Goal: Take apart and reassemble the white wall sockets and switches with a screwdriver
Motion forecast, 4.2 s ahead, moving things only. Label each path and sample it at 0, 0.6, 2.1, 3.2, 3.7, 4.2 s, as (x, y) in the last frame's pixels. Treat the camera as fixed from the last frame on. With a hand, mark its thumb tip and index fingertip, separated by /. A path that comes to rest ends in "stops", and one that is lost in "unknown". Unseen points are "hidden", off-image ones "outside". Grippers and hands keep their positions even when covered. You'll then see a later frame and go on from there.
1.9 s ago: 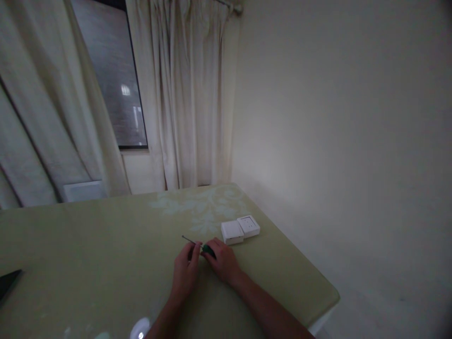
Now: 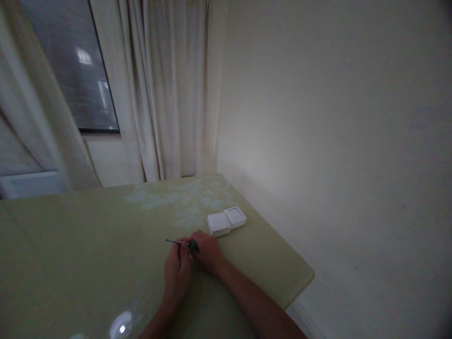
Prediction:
green-handled screwdriver: (189, 244) (192, 241) (196, 239) (218, 223) (214, 223) (239, 209)
white wall switch with dark border: (219, 224) (219, 224) (219, 224) (185, 255) stops
white square switch cover frame: (219, 221) (219, 221) (219, 221) (184, 252) (161, 234) (134, 242)
left hand: (186, 241)/(190, 243) (190, 238)/(193, 243) (191, 235)/(189, 238) (178, 271)/(182, 245) (158, 246)/(160, 227) (145, 251)/(141, 224)
right hand: (186, 247)/(189, 246) (190, 242)/(191, 244) (190, 239)/(196, 247) (211, 219)/(209, 217) (205, 219)/(204, 225) (233, 204)/(232, 205)

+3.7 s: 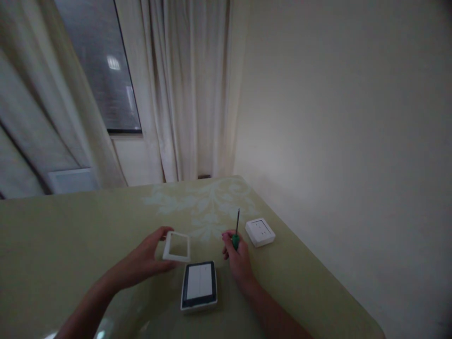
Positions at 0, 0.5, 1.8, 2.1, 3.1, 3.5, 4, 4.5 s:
green-handled screwdriver: (236, 237) (266, 222) (259, 228) (237, 244) (266, 224) (259, 230) (238, 242) (232, 246)
white wall socket with dark border: (260, 233) (260, 233) (260, 233) (260, 233) (260, 233) (254, 232) (231, 243) (226, 247)
white square switch cover frame: (177, 247) (149, 251) (150, 249) (149, 243) (145, 239) stops
white square socket cover frame: (260, 230) (260, 230) (258, 220) (233, 229) (137, 264) (133, 278) stops
left hand: (173, 261)/(176, 236) (160, 263)/(158, 229) (159, 258)/(158, 232) (143, 252)/(147, 240) (147, 243)/(147, 245) (135, 263)/(140, 260) (132, 259)/(137, 253) (189, 314)/(205, 266)
right hand: (226, 233)/(224, 238) (258, 216)/(256, 217) (252, 223)/(263, 213) (226, 240)/(236, 219) (260, 219)/(265, 218) (252, 226)/(259, 224) (228, 241)/(233, 230) (224, 246)/(230, 234)

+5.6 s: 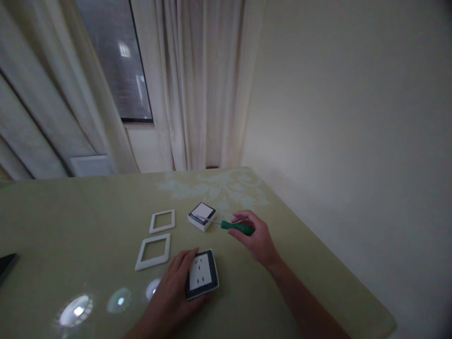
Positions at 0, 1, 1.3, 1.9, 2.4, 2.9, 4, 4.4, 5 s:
green-handled screwdriver: (227, 225) (213, 225) (213, 225) (214, 224) (214, 238) (209, 249) (219, 233) (212, 240) (212, 237)
left hand: (199, 288)/(199, 249) (202, 291)/(199, 250) (202, 291)/(200, 249) (202, 292)/(199, 249) (206, 292)/(202, 252) (206, 293)/(203, 253) (208, 298)/(202, 254) stops
right hand: (228, 229)/(232, 215) (199, 222)/(202, 213) (201, 220)/(203, 213) (201, 220)/(204, 213) (200, 241)/(200, 232) (196, 250)/(203, 247) (204, 233)/(215, 235) (205, 255)/(190, 239) (205, 246)/(196, 238)

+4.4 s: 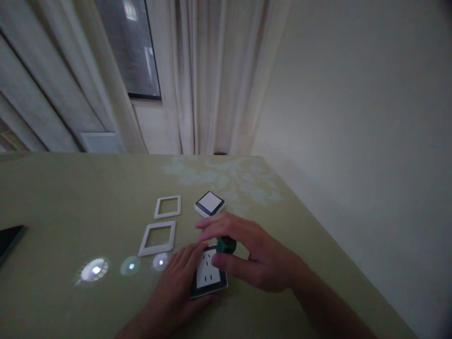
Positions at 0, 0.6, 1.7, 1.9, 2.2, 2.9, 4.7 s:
green-handled screwdriver: (225, 247) (224, 240) (234, 239) (232, 239) (223, 248) (239, 241) hidden
white wall socket with dark border: (209, 270) (209, 270) (210, 268) (211, 267) (211, 265) (212, 268) (214, 284)
left hand: (212, 290)/(209, 249) (211, 289)/(210, 246) (210, 285)/(210, 247) (210, 283)/(211, 245) (212, 282)/(213, 245) (211, 285)/(212, 247) (221, 305)/(223, 268)
right hand: (215, 263)/(197, 243) (215, 251)/(205, 240) (217, 231)/(231, 235) (220, 230)/(227, 234) (217, 248)/(213, 244) (227, 238)/(248, 239) (214, 285)/(237, 296)

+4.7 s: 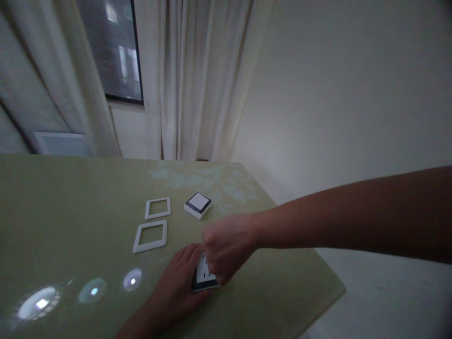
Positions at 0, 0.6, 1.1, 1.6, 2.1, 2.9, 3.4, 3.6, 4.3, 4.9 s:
green-handled screwdriver: hidden (222, 241) (223, 237) (225, 238) (230, 230) (213, 225) (217, 228) (219, 224) (218, 227) (214, 230)
left hand: (211, 285)/(212, 255) (205, 284)/(209, 249) (207, 285)/(209, 248) (209, 285)/(209, 249) (206, 284)/(208, 248) (202, 278)/(202, 244) (202, 279)/(201, 244) (203, 278)/(201, 244) (203, 281)/(201, 242) (215, 246)/(209, 257)
right hand: (209, 259)/(227, 264) (198, 207)/(206, 222) (215, 206)/(202, 209) (219, 239)/(215, 233) (221, 219)/(221, 216) (208, 227)/(206, 222) (215, 229)/(209, 224) (215, 228)/(204, 216) (216, 229)/(203, 219) (208, 235)/(202, 212)

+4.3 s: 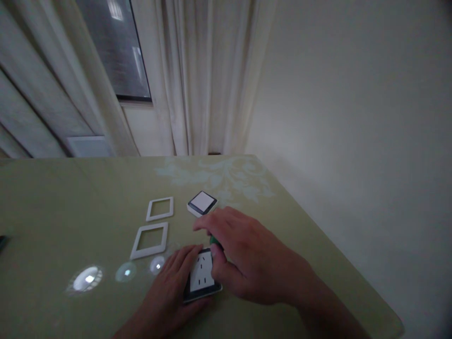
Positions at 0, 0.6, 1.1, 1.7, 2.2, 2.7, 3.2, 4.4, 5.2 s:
green-handled screwdriver: (214, 243) (214, 241) (211, 235) (213, 232) (210, 231) (220, 227) (218, 231) (205, 239) (190, 260)
left hand: (206, 294)/(204, 250) (218, 258)/(211, 270) (219, 260)/(213, 260) (215, 257)/(218, 260) (216, 257)/(213, 257) (184, 298)/(189, 249) (194, 302)/(197, 249) (204, 297)/(203, 251) (203, 290)/(205, 266)
right hand: (211, 246)/(195, 231) (200, 254)/(194, 222) (197, 245)/(195, 216) (202, 241)/(194, 215) (198, 245)/(194, 217) (202, 230)/(199, 210) (200, 235)/(198, 214) (187, 245)/(183, 225) (178, 269)/(178, 256)

